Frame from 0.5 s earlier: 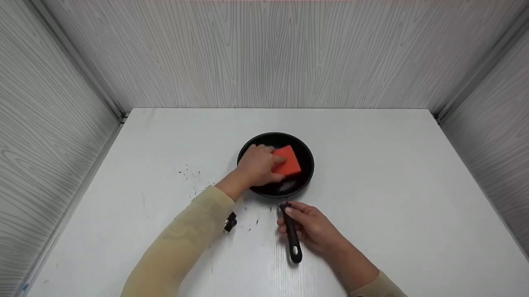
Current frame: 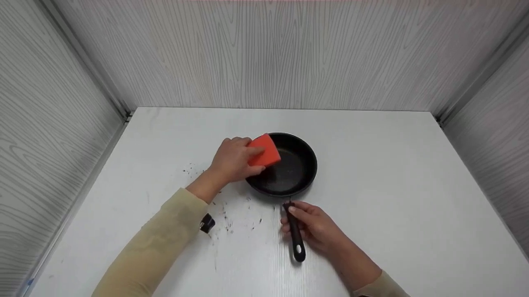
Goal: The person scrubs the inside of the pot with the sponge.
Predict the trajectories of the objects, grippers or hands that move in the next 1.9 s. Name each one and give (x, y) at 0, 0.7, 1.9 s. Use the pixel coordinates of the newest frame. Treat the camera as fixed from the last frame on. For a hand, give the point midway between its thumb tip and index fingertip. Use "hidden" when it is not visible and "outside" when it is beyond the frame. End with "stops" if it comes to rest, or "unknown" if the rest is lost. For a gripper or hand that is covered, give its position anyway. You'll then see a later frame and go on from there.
orange sponge: (264, 151) (225, 155) (223, 175)
left hand: (260, 154) (222, 159) (219, 175)

